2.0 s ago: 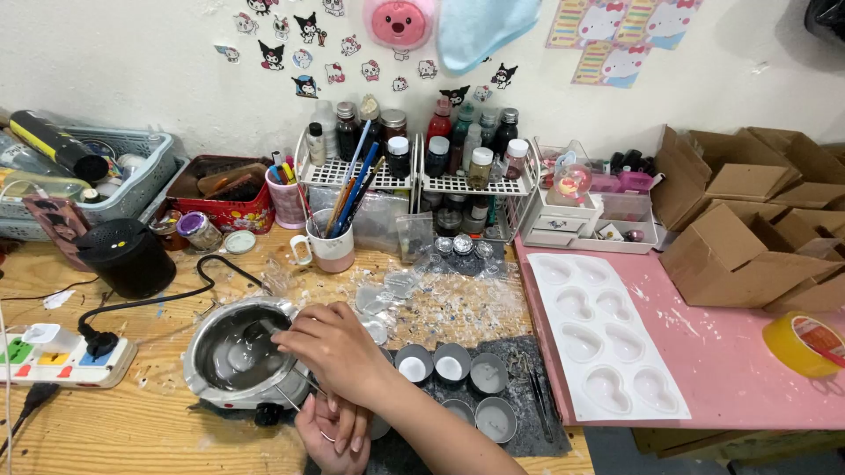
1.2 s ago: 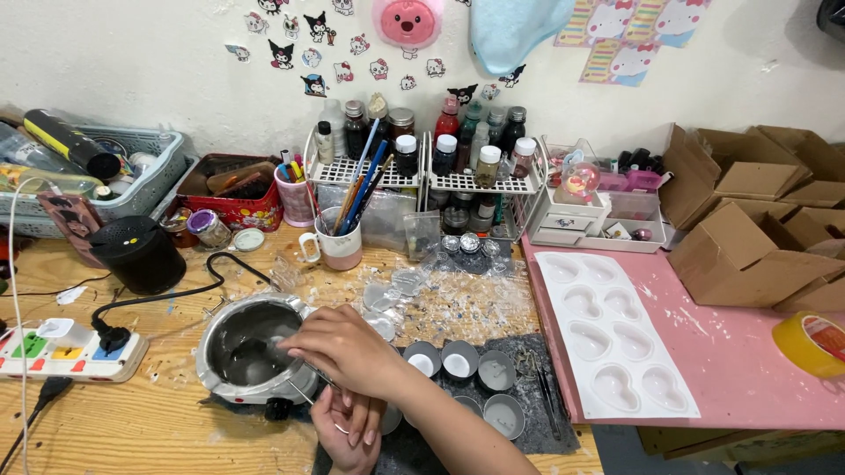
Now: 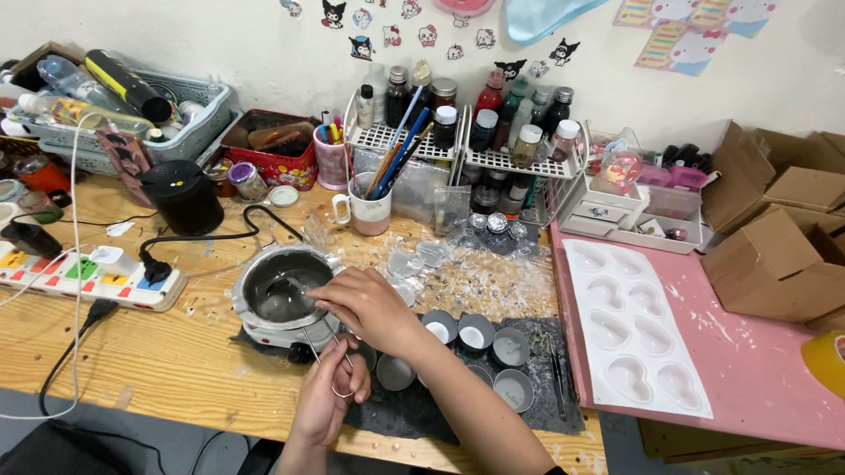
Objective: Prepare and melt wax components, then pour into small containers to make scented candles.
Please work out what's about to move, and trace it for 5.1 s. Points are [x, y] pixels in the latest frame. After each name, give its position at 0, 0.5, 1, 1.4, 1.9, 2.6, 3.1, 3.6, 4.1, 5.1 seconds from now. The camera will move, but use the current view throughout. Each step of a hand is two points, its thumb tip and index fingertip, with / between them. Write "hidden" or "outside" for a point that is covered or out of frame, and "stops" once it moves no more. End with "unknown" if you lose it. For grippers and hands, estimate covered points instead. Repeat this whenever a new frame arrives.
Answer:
metal spoon: [301, 289] [311, 278] [318, 281] [315, 292] [301, 296] [309, 294] [317, 273] [337, 287] [321, 281] [324, 285]
right hand: [324, 311]/[310, 294] [324, 299]/[320, 283] [330, 294]/[326, 284] [329, 296]/[325, 288] [318, 308]/[309, 297] [323, 303]/[316, 293] [330, 294]/[327, 286] [344, 273]/[335, 277] [334, 288]/[326, 279] [333, 290]/[333, 283]

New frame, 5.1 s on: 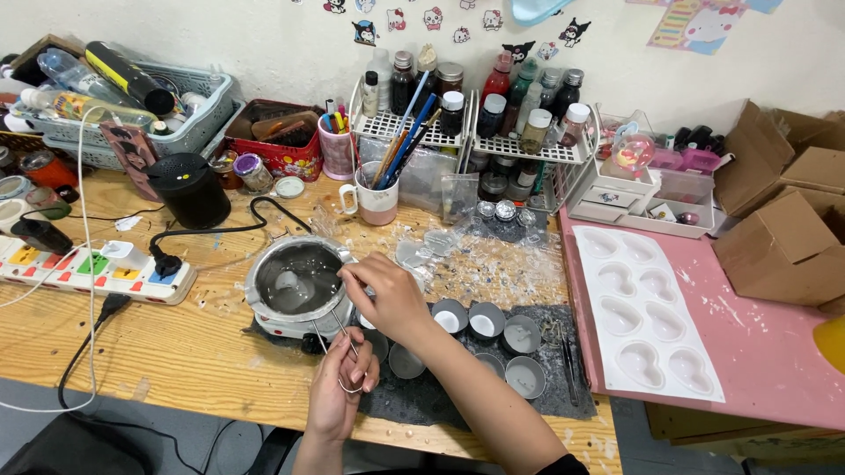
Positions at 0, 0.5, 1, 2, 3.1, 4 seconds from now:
right hand: [345, 278]/[345, 271] [362, 258]/[350, 257] [340, 287]/[336, 278] [358, 269]/[355, 268] [344, 286]/[339, 275] [355, 278]/[353, 272]

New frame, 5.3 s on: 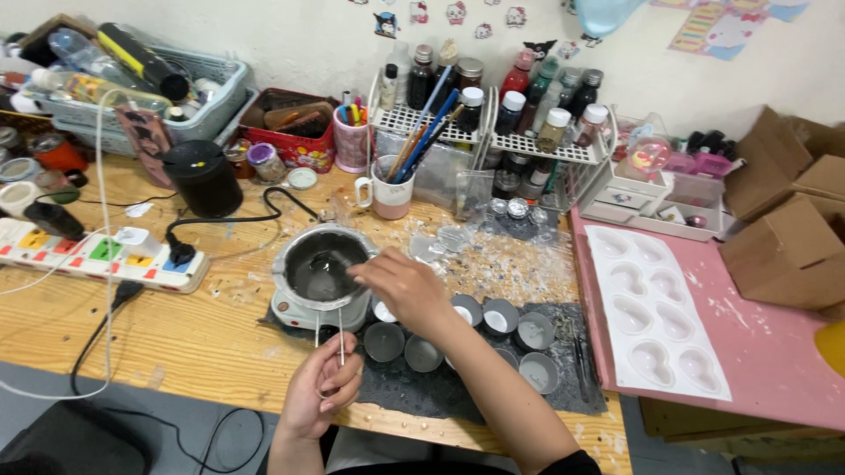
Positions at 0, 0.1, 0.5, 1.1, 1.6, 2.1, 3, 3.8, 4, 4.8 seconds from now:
metal spoon: [343, 267] [342, 277] [347, 260] [348, 264] [352, 255] [361, 252] [364, 258] [370, 256] [373, 248] [371, 270]
right hand: [360, 283]/[353, 272] [359, 289]/[350, 281] [364, 283]/[355, 272] [366, 283]/[354, 271] [370, 276]/[363, 266] [373, 272]/[369, 261] [371, 266]/[370, 261] [408, 235]/[394, 240] [407, 237]/[396, 237] [380, 261]/[376, 262]

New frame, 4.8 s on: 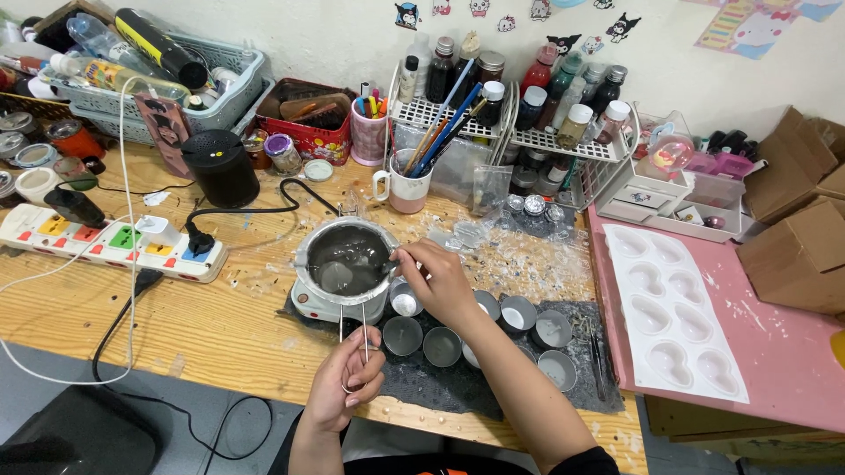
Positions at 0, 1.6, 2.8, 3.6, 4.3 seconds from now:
metal spoon: [391, 264] [378, 274] [376, 292] [386, 262] [561, 278]
right hand: [400, 255]/[395, 256] [402, 270]/[394, 267] [389, 301]/[386, 294] [423, 240]/[410, 247] [632, 278]/[612, 277]

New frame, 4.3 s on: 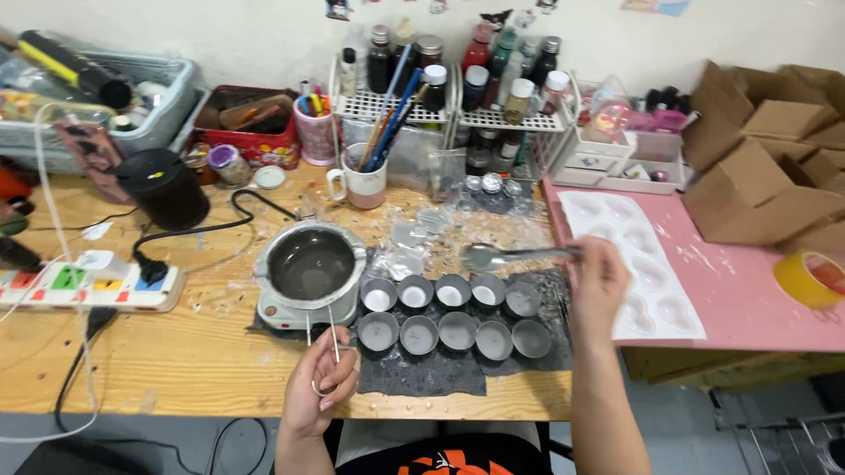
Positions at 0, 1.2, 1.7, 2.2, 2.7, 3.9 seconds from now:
metal spoon: [522, 253] [349, 252] [355, 263] [352, 246] [334, 257] [355, 259]
right hand: [586, 244]/[569, 246] [373, 270]/[366, 257] [371, 245]/[363, 251] [377, 234]/[370, 233] [356, 275]/[350, 263] [385, 239]/[373, 244]

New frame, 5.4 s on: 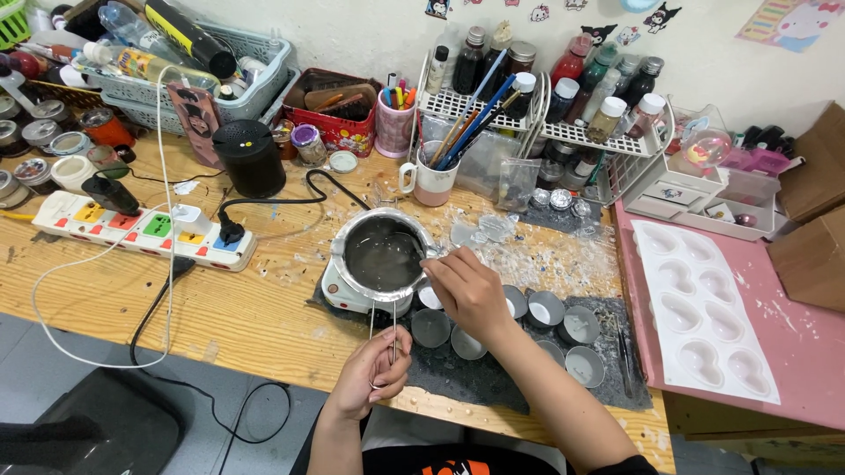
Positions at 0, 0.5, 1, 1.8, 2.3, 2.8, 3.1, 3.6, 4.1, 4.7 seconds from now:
metal spoon: [420, 253] [425, 261] [425, 261] [416, 280] [419, 294] [415, 297] [424, 290] [439, 272] [667, 316] [633, 321]
right hand: [428, 272]/[427, 261] [456, 244]/[443, 248] [462, 242]/[449, 246] [444, 285]/[436, 282] [443, 316]/[440, 310] [441, 329]/[438, 322] [451, 305]/[445, 302] [496, 269]/[481, 268] [703, 358]/[688, 352] [651, 344]/[650, 338]

